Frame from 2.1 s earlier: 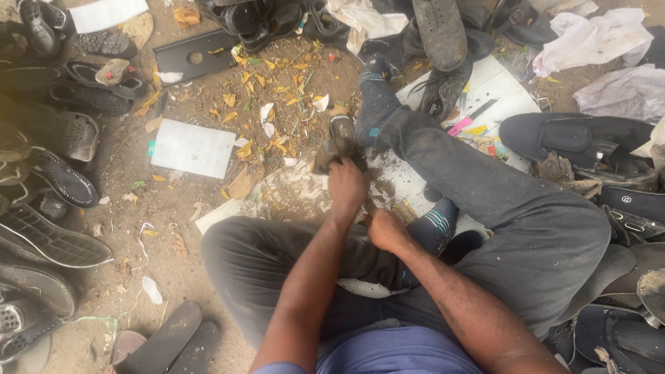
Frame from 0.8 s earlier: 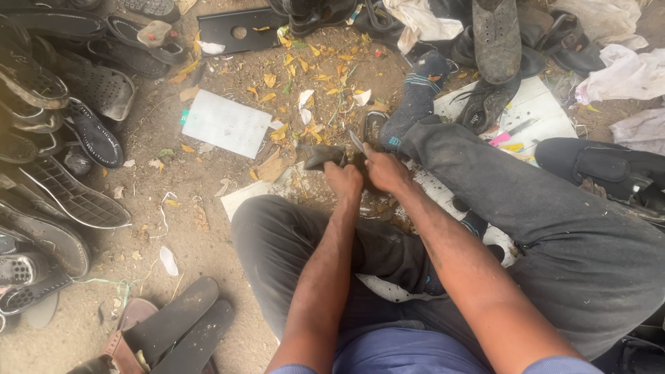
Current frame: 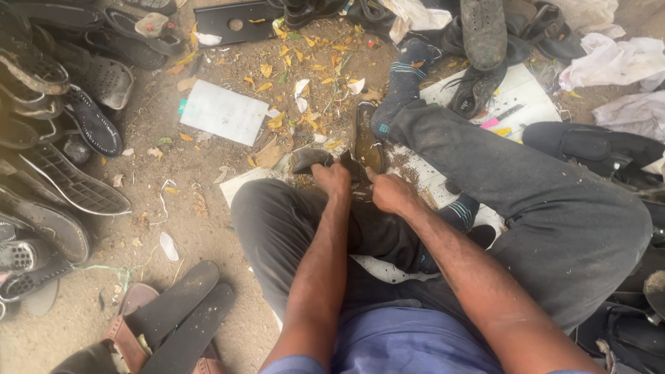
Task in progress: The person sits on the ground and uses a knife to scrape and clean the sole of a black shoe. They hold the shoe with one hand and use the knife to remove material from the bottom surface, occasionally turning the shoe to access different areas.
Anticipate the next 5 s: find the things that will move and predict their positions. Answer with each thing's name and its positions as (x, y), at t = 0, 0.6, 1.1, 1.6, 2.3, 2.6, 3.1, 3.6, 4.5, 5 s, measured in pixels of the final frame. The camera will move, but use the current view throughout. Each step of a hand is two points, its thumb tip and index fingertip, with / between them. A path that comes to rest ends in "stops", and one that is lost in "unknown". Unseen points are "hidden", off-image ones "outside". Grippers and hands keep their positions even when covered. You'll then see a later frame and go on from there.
yellow-handled knife: (364, 177) (369, 191) (366, 188) (362, 202) (384, 176) (370, 161) (374, 155) (368, 160) (469, 202) (497, 136)
dark shoe upper: (320, 161) (322, 168) (332, 167) (298, 164) (338, 141) (338, 139) (313, 129) (365, 157) (486, 221) hidden
brownish-black shoe sole: (367, 138) (366, 146) (368, 154) (370, 144) (362, 136) (358, 132) (352, 135) (352, 135) (350, 135) (280, 128)
left hand: (335, 163)/(327, 163) (338, 168)/(326, 166) (345, 177)/(333, 168) (319, 160)/(308, 159) (353, 157)/(340, 141) (344, 154)/(342, 141) (318, 124)/(309, 128) outside (343, 140)/(337, 142) (262, 138)/(261, 132)
right hand: (376, 187)/(369, 166) (380, 203)/(374, 182) (376, 205)/(373, 185) (374, 211)/(364, 192) (388, 184)/(384, 172) (372, 170)/(372, 153) (384, 170)/(379, 151) (376, 179)/(376, 158) (489, 248)/(480, 205) (526, 214)/(542, 189)

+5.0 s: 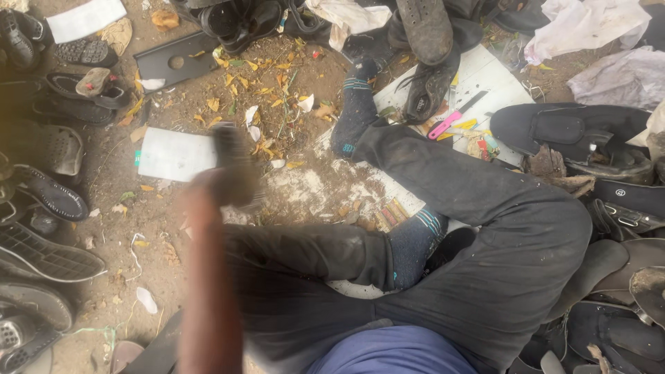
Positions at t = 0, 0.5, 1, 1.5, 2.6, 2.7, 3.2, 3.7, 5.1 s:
yellow-handled knife: (447, 142) (467, 60) (399, 109) (332, 140) (329, 192) (331, 194) (326, 194) (326, 188) (328, 236)
dusty grey-black shoe (upper): (426, 28) (426, 28) (349, 85) (298, 175) (324, 172) (323, 172) (319, 171) (320, 170) (332, 177)
left hand: (215, 180)/(214, 173) (249, 153)/(242, 142) (266, 152)/(257, 138) (275, 192)/(270, 183) (315, 199)/(318, 197) (314, 200)/(317, 197) (313, 198)/(316, 196) (313, 192)/(310, 188) (324, 188)/(326, 186)
right hand: (489, 222)/(501, 194) (441, 69)/(458, 65) (375, 119)/(397, 104) (333, 161)/(338, 159) (351, 218)/(340, 190) (348, 221)/(340, 194) (345, 222)/(336, 195) (335, 211)/(331, 188) (324, 247)/(324, 230)

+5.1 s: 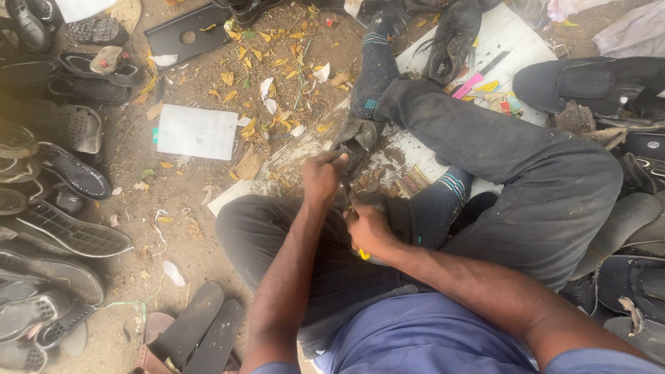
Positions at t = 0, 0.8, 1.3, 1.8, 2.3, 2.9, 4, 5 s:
yellow-handled knife: (350, 205) (344, 212) (376, 210) (380, 156) (372, 164) (351, 175) (373, 161) (342, 164)
dusty grey-black shoe (upper): (352, 145) (349, 155) (369, 153) (335, 113) (326, 111) (321, 105) (318, 151) (314, 140)
left hand: (345, 156)/(346, 155) (334, 159)/(337, 158) (357, 187)/(358, 185) (366, 153)/(360, 149) (358, 136)/(357, 140) (337, 118)/(339, 115) (352, 130)/(353, 136) (308, 125)/(309, 123)
right hand: (347, 215)/(345, 199) (333, 212)/(338, 193) (378, 221)/(377, 202) (381, 166)/(376, 151) (374, 174)/(371, 152) (346, 188)/(345, 173) (376, 171)/(370, 153) (339, 181)/(343, 158)

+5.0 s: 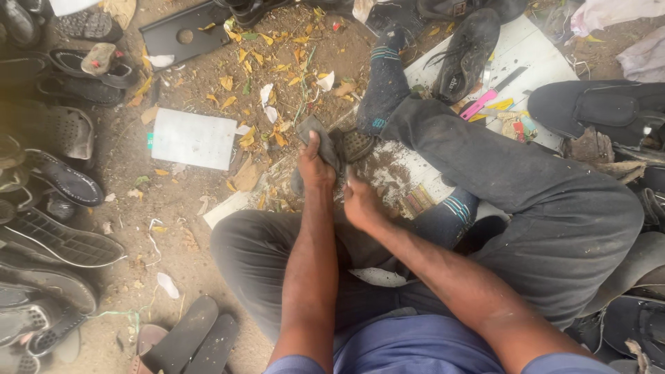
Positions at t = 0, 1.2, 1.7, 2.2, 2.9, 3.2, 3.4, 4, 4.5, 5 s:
yellow-handled knife: (348, 177) (367, 168) (359, 214) (364, 230) (361, 243) (376, 176) (357, 151) (349, 158) (332, 171) (332, 192)
dusty grey-black shoe (upper): (320, 151) (346, 158) (346, 157) (348, 160) (320, 154) (319, 153) (317, 159) (305, 166) (305, 186) (310, 220)
dusty brown sole with grid heel: hidden hidden hidden hidden (353, 159) (351, 168) (350, 175) (350, 153) (352, 152) (348, 159)
left hand: (313, 135)/(315, 133) (355, 151)/(354, 155) (350, 146)/(351, 148) (339, 142)/(346, 141) (328, 142)/(307, 142) (333, 156)/(346, 124) (344, 155)/(322, 149) (329, 151)/(320, 162) (311, 169)/(302, 177) (317, 233)/(319, 227)
right hand: (344, 194)/(349, 170) (366, 168)/(361, 150) (360, 222)/(357, 207) (361, 244)/(366, 220) (359, 259)/(360, 231) (375, 188)/(377, 161) (366, 173)/(365, 151) (352, 176)/(353, 155) (347, 186)/(337, 169) (345, 212)/(340, 196)

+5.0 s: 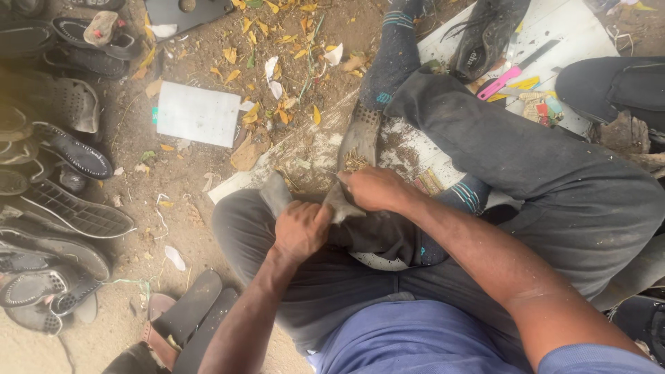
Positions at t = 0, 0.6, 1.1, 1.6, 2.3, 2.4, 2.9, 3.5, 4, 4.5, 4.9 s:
yellow-handled knife: (341, 177) (361, 193) (351, 192) (383, 225) (392, 162) (385, 162) (405, 147) (434, 157) (403, 122) (391, 152) (392, 160)
dusty grey-black shoe (upper): (317, 205) (336, 235) (336, 235) (336, 237) (383, 44) (607, 93) hidden hidden hidden hidden hidden
dusty brown sole with grid heel: (359, 142) (367, 152) (366, 154) (370, 163) (370, 163) (370, 163) (371, 151) (460, 74) outside hidden hidden
black lace-up shoe: (486, 38) (486, 38) (486, 38) (486, 38) (486, 38) (486, 38) (486, 38) (486, 38) (486, 38) (486, 38) (502, 1)
left hand: (323, 219)/(326, 213) (348, 256)/(349, 250) (348, 259)/(349, 253) (337, 247)/(328, 246) (365, 46)/(355, 49) (495, 51)/(472, 43) (358, 147)/(350, 155) (441, 102)/(431, 93) (571, 25)/(560, 25) outside/(24, 35) (507, 44)/(487, 44)
right hand: (353, 198)/(349, 181) (381, 208)/(366, 184) (376, 204)/(355, 189) (410, 250)/(390, 224) (402, 184)/(401, 157) (399, 184)/(398, 158) (412, 173)/(413, 145) (429, 161)/(439, 133) (402, 166)/(405, 151) (401, 179)/(397, 148) (396, 188)/(397, 182)

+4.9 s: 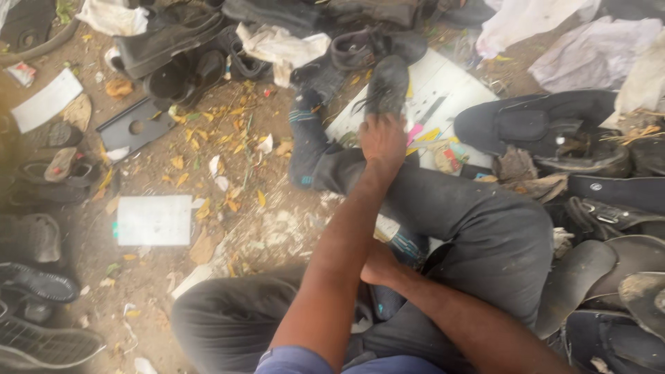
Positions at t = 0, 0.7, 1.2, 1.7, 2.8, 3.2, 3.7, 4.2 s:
yellow-handled knife: (329, 236) (334, 248) (321, 279) (280, 229) (285, 236) (283, 235) (281, 225) (305, 244)
black lace-up shoe: (387, 91) (240, 220) (268, 215) (257, 215) (257, 211) (262, 207) (270, 208) (286, 205)
left hand: (404, 119)/(390, 121) (250, 239)/(247, 238) (281, 233)/(281, 226) (258, 236)/(261, 228) (267, 229)/(267, 232) (268, 228)/(268, 226) (273, 228)/(272, 225) (295, 230)/(291, 227)
right hand: (346, 256)/(348, 249) (333, 257)/(324, 231) (327, 291)/(318, 262) (292, 243)/(290, 224) (296, 250)/(295, 233) (297, 249)/(294, 233) (292, 237)/(295, 238) (307, 253)/(309, 253)

